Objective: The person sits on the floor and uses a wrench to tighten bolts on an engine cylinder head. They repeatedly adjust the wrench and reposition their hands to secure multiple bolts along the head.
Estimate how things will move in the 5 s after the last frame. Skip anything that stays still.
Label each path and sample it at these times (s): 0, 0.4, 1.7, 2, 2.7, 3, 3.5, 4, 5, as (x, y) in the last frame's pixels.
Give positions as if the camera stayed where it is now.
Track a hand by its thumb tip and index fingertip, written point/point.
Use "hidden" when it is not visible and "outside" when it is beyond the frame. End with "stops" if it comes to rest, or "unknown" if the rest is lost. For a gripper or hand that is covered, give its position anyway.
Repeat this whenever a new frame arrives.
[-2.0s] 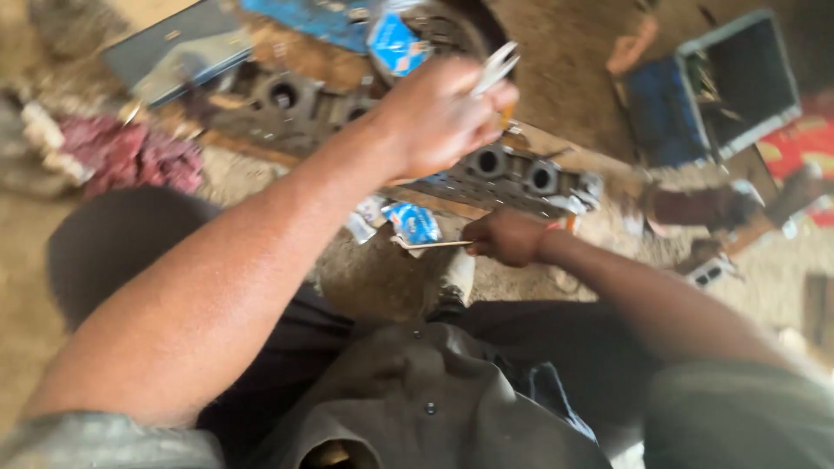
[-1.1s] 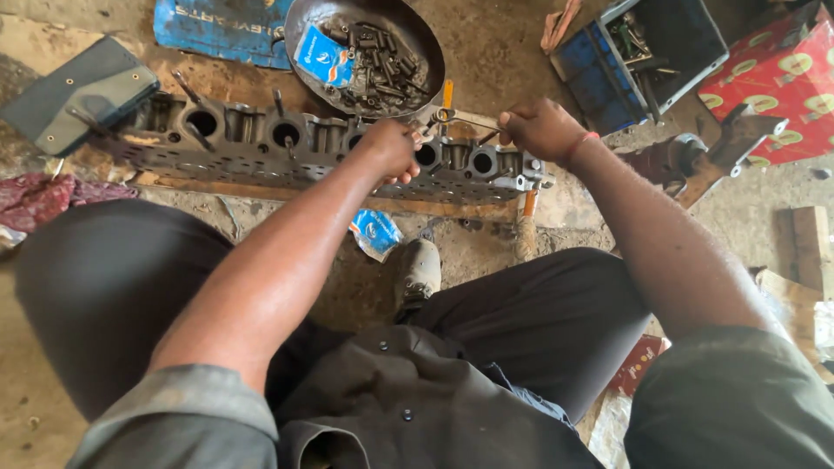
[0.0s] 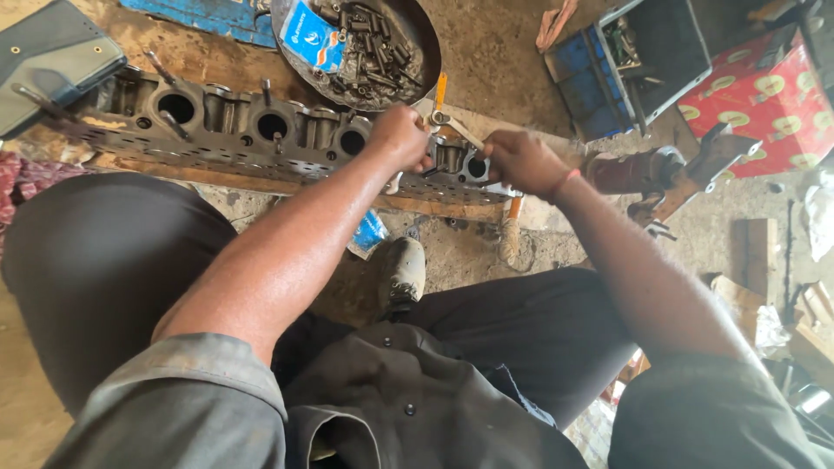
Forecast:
offset ring spanner: (472, 139) (478, 156) (468, 57) (488, 172) (502, 152) (490, 167) (472, 191) (529, 132) (481, 182)
open-ended steel wrench: (409, 152) (418, 155) (374, 169) (383, 184) (385, 192) (381, 189) (389, 194) (392, 192) (385, 193)
left hand: (423, 132)/(427, 136) (437, 131)/(447, 138) (384, 174)/(377, 164) (384, 186)/(375, 166) (387, 188)/(380, 178) (381, 184)/(371, 170) (387, 191)/(381, 181) (387, 194)/(382, 175) (385, 186)/(378, 179)
right hand: (489, 151)/(489, 163) (490, 206)/(501, 198) outside (520, 243)/(508, 225) (522, 193)/(527, 169) (359, 72)/(362, 61) (483, 245)/(475, 231) (550, 113)/(554, 97) (496, 243)/(499, 230)

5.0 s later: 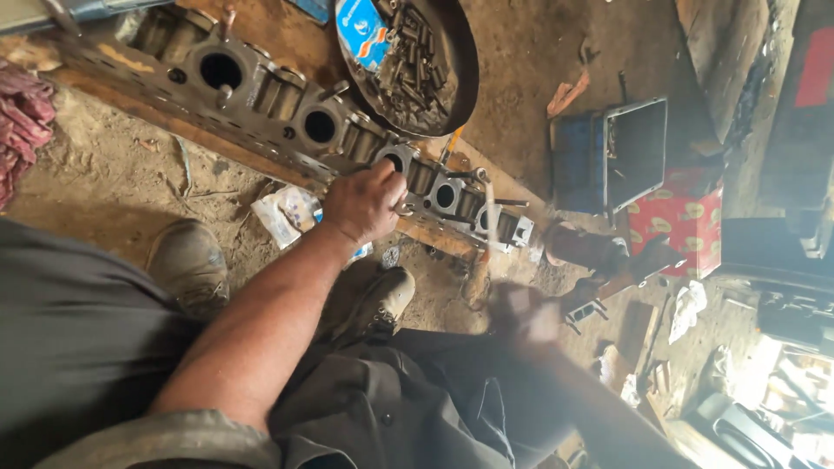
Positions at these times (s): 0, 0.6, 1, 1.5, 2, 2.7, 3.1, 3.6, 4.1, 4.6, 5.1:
offset ring spanner: (493, 228) (532, 163) (515, 188) (507, 177) (508, 180) (508, 180) (503, 176) (512, 169) (477, 125) (397, 168) (395, 157)
open-ended steel wrench: (396, 206) (398, 205) (394, 201) (405, 187) (436, 192) hidden hidden (485, 119) (481, 101) (470, 53) (469, 74)
left hand: (398, 198)/(395, 191) (399, 195)/(397, 187) (403, 191)/(396, 184) (409, 192)/(405, 191) (455, 179)/(459, 186) (435, 187)/(439, 156) (426, 187)/(432, 157) (479, 151)/(485, 121) outside/(510, 48) (482, 25)/(430, 109) (482, 40)/(430, 119)
right hand: (488, 290)/(495, 279) (571, 122)/(578, 126) (534, 196)/(539, 201) (524, 182)/(527, 194) (524, 187)/(530, 195) (525, 186)/(529, 197) (522, 177)/(535, 189) (537, 131)/(539, 149) (478, 148)/(498, 148) (476, 169)/(471, 150) (483, 172)/(469, 163)

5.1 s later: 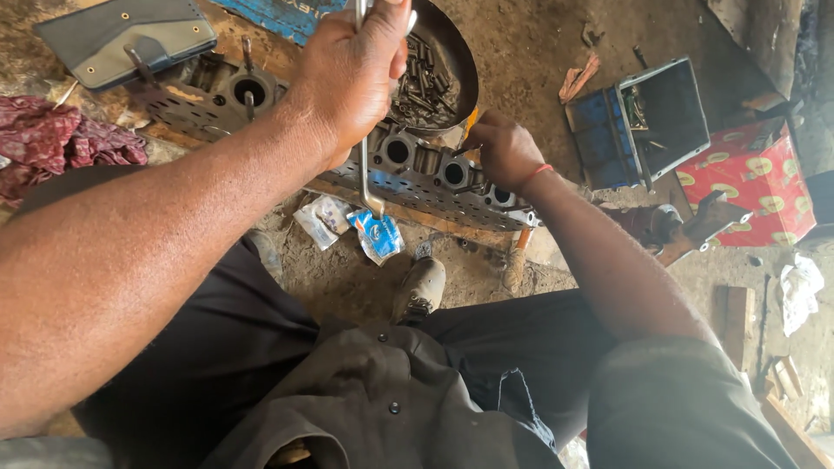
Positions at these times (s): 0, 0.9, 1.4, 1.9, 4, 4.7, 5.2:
offset ring spanner: (362, 111) (364, 119) (382, 136) (374, 136) hidden (462, 113) (465, 97)
open-ended steel wrench: (403, 29) (418, 34) (440, 76) (432, 71) hidden (469, 111) (474, 92)
left hand: outside/(389, 80) (414, 9)/(404, 77) (437, 45)/(416, 115) (433, 38)/(416, 106) (635, 367)/(666, 324) (461, 161)/(463, 115) (470, 142)/(463, 98)
right hand: (483, 150)/(469, 145) (493, 159)/(487, 148) (477, 199)/(488, 188) (483, 191)/(482, 185) (470, 177)/(484, 183) (479, 186)/(472, 172) (488, 202)/(487, 188)

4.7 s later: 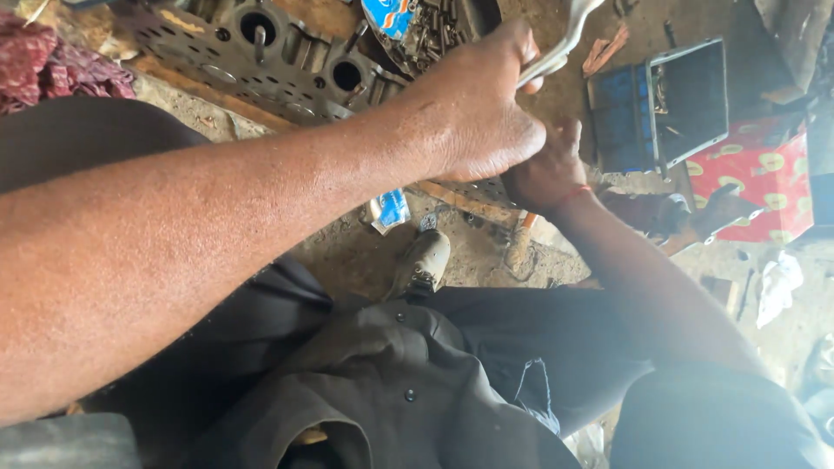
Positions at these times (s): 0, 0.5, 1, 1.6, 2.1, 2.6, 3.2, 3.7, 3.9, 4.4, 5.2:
offset ring spanner: (524, 78) (533, 60) (535, 79) (529, 86) (522, 93) (529, 94) (528, 92) (529, 95) (533, 89) (548, 87) (542, 90)
open-ended steel wrench: (532, 77) (544, 56) (545, 78) (541, 85) (531, 92) (538, 95) (538, 93) (539, 96) (541, 92) (558, 87) (551, 91)
left hand: (517, 132)/(522, 80) (531, 113)/(529, 62) (532, 126)/(532, 87) (529, 137)/(528, 93) (528, 143)/(527, 104) (526, 144)/(523, 106) (527, 143)/(524, 103) (530, 141)/(527, 104) (542, 136)/(536, 106) (556, 136)/(554, 96) (534, 142)/(538, 95)
right hand: (504, 159)/(498, 143) (510, 177)/(509, 161) (503, 170)/(509, 142) (501, 166)/(504, 152) (507, 186)/(525, 188) (504, 164)/(510, 138) (502, 165)/(510, 136) (516, 134)/(531, 109) (511, 117)/(524, 116) (500, 112)/(509, 92) (508, 125)/(515, 97)

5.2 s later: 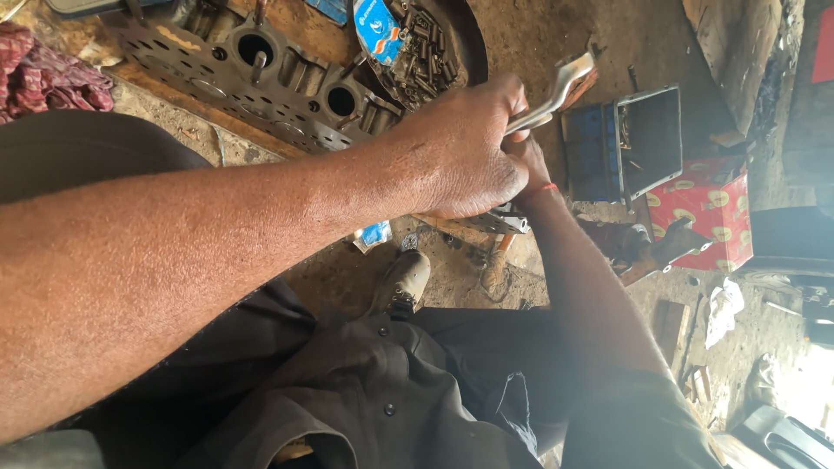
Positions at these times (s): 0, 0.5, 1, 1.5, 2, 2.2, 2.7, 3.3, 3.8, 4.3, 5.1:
right hand: (483, 152)/(489, 126) (485, 152)/(488, 136) (491, 152)/(498, 146) (491, 141)/(500, 141) (488, 143)/(499, 140) (487, 149)/(500, 139) (493, 147)/(509, 151) (492, 131)/(486, 119) (499, 150)/(503, 129) (489, 192)/(493, 160) (489, 201)/(491, 169)

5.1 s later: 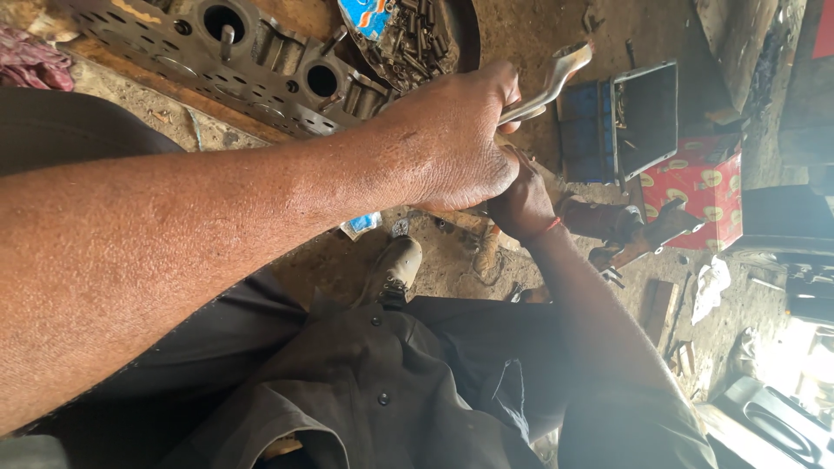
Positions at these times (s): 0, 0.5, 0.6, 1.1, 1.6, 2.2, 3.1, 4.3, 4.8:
offset ring spanner: (504, 117) (506, 117) (508, 117) (505, 115) (506, 114) (505, 122) (456, 133) (496, 176) (487, 197)
open-ended steel wrench: (517, 119) (518, 118) (520, 119) (517, 118) (517, 115) (515, 124) hidden (420, 175) (434, 193)
left hand: (500, 166)/(497, 109) (506, 165)/(502, 108) (503, 168)/(501, 109) (496, 166)/(496, 115) (501, 164)/(500, 110) (493, 169)/(496, 117) (451, 165)/(449, 141) (432, 168)/(431, 178) (457, 166)/(461, 178)
right hand: (482, 184)/(484, 152) (481, 187)/(492, 162) (480, 177)/(489, 150) (483, 176)/(481, 151) (486, 175)/(493, 162) (480, 181)/(487, 151) (472, 162)/(479, 168) (519, 182)/(517, 200) (500, 230)/(497, 241)

